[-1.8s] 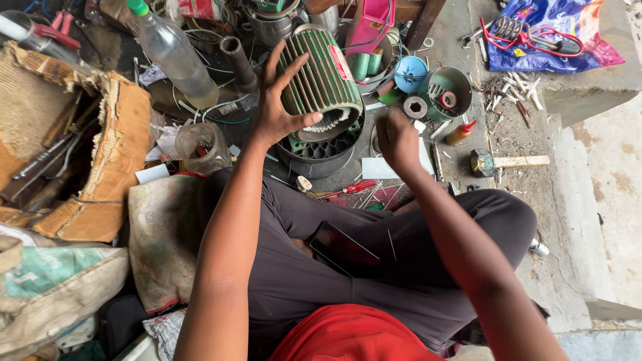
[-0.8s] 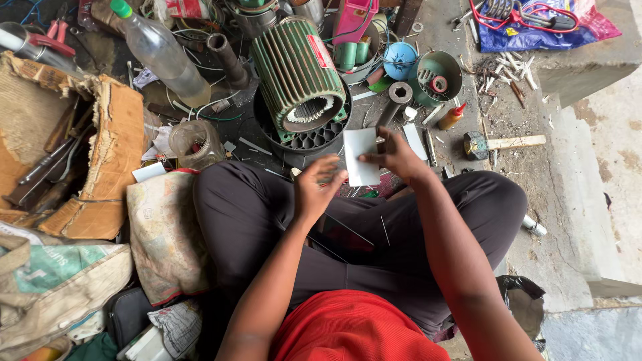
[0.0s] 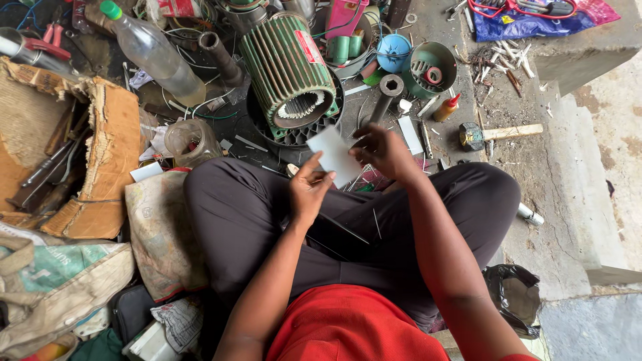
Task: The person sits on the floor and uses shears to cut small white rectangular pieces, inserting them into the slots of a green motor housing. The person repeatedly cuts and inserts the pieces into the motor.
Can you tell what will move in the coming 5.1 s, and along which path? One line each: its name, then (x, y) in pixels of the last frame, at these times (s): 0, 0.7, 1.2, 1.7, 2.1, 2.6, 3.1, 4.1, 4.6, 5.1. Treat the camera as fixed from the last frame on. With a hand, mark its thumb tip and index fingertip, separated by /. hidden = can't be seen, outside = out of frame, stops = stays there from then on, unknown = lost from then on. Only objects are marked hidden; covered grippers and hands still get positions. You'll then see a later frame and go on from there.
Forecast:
large metal shears: hidden hidden hidden (596, 173) (370, 214) (362, 204) stops
wide white insulation sheet: (334, 156) (335, 158) (336, 161) (331, 162) (336, 132) (353, 148) (353, 151) (358, 154) (355, 153) (362, 162)
left hand: (334, 174)/(322, 152) (336, 177)/(325, 152) (335, 180)/(327, 161) (328, 182)/(321, 164) (336, 171)/(320, 136) (344, 188)/(334, 146) (349, 191)/(333, 144) (352, 193)/(335, 140) (350, 192)/(333, 140) (355, 201)/(338, 147)
right hand: (354, 155)/(357, 140) (512, 209)/(498, 213) (464, 223)/(462, 224) (583, 215)/(572, 185) (360, 259)/(365, 226) (348, 245)/(355, 220) (351, 246)/(355, 223) (355, 250)/(354, 227) stops

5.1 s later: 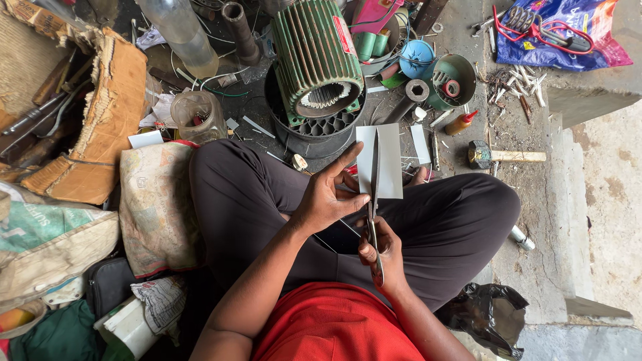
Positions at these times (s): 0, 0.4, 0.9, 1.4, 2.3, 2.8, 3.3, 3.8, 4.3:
large metal shears: (372, 206) (372, 205) (376, 204) (378, 199) (382, 192) (384, 193) (382, 195) (401, 192) (540, 209)
wide white insulation sheet: (380, 161) (379, 161) (385, 169) (391, 173) (393, 184) (396, 187) (380, 170) (364, 154) (364, 154)
narrow white insulation strip: hidden hidden hidden (371, 176) (375, 191) (376, 199) (372, 199) (345, 166) (322, 169)
left hand: (368, 200)/(360, 143) (367, 199)/(360, 143) (368, 207)/(364, 151) (372, 214)/(366, 156) (377, 228)/(370, 169) (378, 238)/(372, 177) (373, 231)/(364, 173) (353, 198)/(317, 142) (324, 175)/(328, 170)
right hand: (361, 250)/(360, 227) (359, 249)/(357, 228) (363, 246)/(363, 226) (367, 246)/(362, 230) (371, 247)/(360, 219) (378, 242)/(364, 219) (377, 241)/(364, 221) (377, 226)/(390, 207) (527, 240)/(545, 231)

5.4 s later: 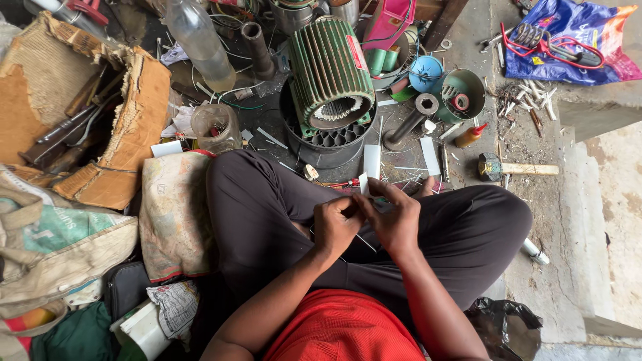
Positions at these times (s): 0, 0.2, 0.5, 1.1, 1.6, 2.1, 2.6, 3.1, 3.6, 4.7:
narrow white insulation strip: (365, 187) (374, 188) (359, 193) (362, 201) (362, 161) (370, 118) (357, 101) hidden hidden (361, 101)
left hand: (365, 203)/(359, 209) (362, 198)/(356, 175) (356, 201)/(358, 183) (352, 199)/(349, 191) (287, 57)/(273, 24) (353, 97)/(314, 27) (353, 92)/(301, 33) (357, 91)/(300, 37) (357, 91)/(301, 37) (341, 84)/(286, 36)
right hand: (357, 196)/(369, 177) (364, 191)/(370, 172) (364, 204)/(363, 187) (357, 210)/(359, 191) (363, 170)/(367, 158) (367, 122)/(370, 116) (359, 110)/(361, 101) (358, 109)/(360, 99) (360, 109)/(358, 98) (366, 110)/(368, 100)

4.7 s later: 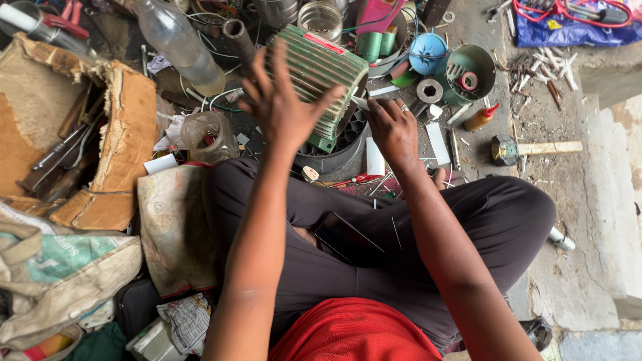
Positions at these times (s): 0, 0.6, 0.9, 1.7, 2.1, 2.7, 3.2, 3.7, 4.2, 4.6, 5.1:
green finned motor housing: (314, 83) (313, 85) (313, 85) (316, 84) (314, 82) (351, 111) (378, 113) (376, 97) (388, 82) (384, 62) (384, 62)
left hand: (336, 89)/(272, 44) (290, 102)/(269, 72) (301, 114)/(270, 75) (302, 113)/(272, 75) (304, 111)/(272, 78) (302, 146)/(299, 140) (321, 125)/(311, 121) (327, 115)/(327, 108) (333, 101)/(333, 96) (324, 89)/(324, 83) (326, 92)/(322, 84)
right hand: (367, 112)/(367, 101) (367, 113)/(368, 99) (369, 115)/(363, 101) (366, 113)/(359, 96) (365, 107)/(370, 95) (386, 109)/(383, 97) (409, 108)/(404, 96) (414, 86)/(400, 81) (425, 71)/(416, 62) (437, 45)/(423, 43) (430, 18)/(416, 12)

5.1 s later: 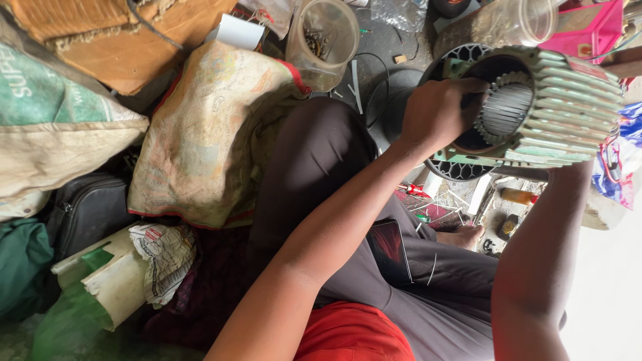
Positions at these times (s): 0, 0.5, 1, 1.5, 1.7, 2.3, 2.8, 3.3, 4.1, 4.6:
green finned motor housing: (535, 106) (520, 113) (527, 144) (530, 126) (522, 119) (522, 116) (525, 116) (523, 116) (508, 121) (508, 121)
narrow white insulation strip: hidden hidden hidden (514, 158) (491, 146) (484, 143) (488, 144) (495, 145) (509, 179) (494, 254)
left hand: (484, 98)/(487, 85) (507, 91)/(504, 76) (569, 119)/(571, 101) (560, 67)/(557, 60) (554, 58)/(550, 47) (556, 54)/(551, 50) (559, 54)/(555, 49) (558, 54)/(553, 49) (569, 103)/(584, 71) (506, 261)/(497, 249)
right hand: (589, 97)/(574, 78) (570, 121)/(554, 104) (557, 171)/(581, 154) (513, 167)/(518, 160) (496, 155)/(491, 152) (491, 146)/(483, 148) (492, 147)/(486, 148) (501, 152)/(495, 148) (505, 211)/(512, 209) (484, 284)/(480, 284)

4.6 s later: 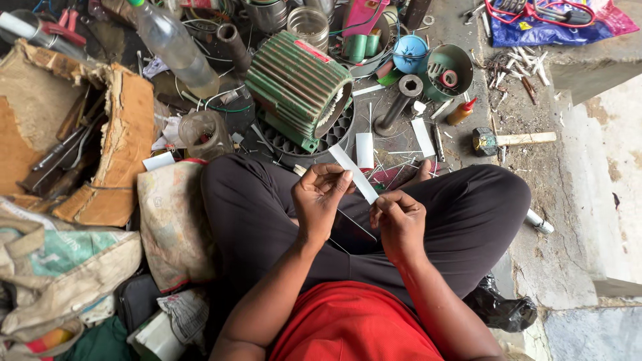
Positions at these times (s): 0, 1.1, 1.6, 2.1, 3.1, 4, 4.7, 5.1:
large metal shears: hidden hidden hidden hidden (508, 185) (430, 127) (371, 198) (372, 198)
narrow white insulation strip: (354, 173) (352, 161) (347, 157) (342, 156) (357, 184) (380, 168) (335, 129) (348, 129)
left hand: (348, 174)/(342, 169) (352, 191)/(347, 172) (352, 192)/(346, 169) (348, 190)/(330, 153) (355, 189)/(338, 178) (361, 204)/(362, 195) (349, 165)/(339, 140) (358, 168)/(347, 139)
right hand: (381, 200)/(378, 203) (559, 194)/(560, 194) (468, 201)/(472, 197) (466, 208)/(472, 200) (414, 214)/(445, 203) (374, 177)/(398, 177) (377, 256)/(372, 200) (375, 255)/(368, 195)

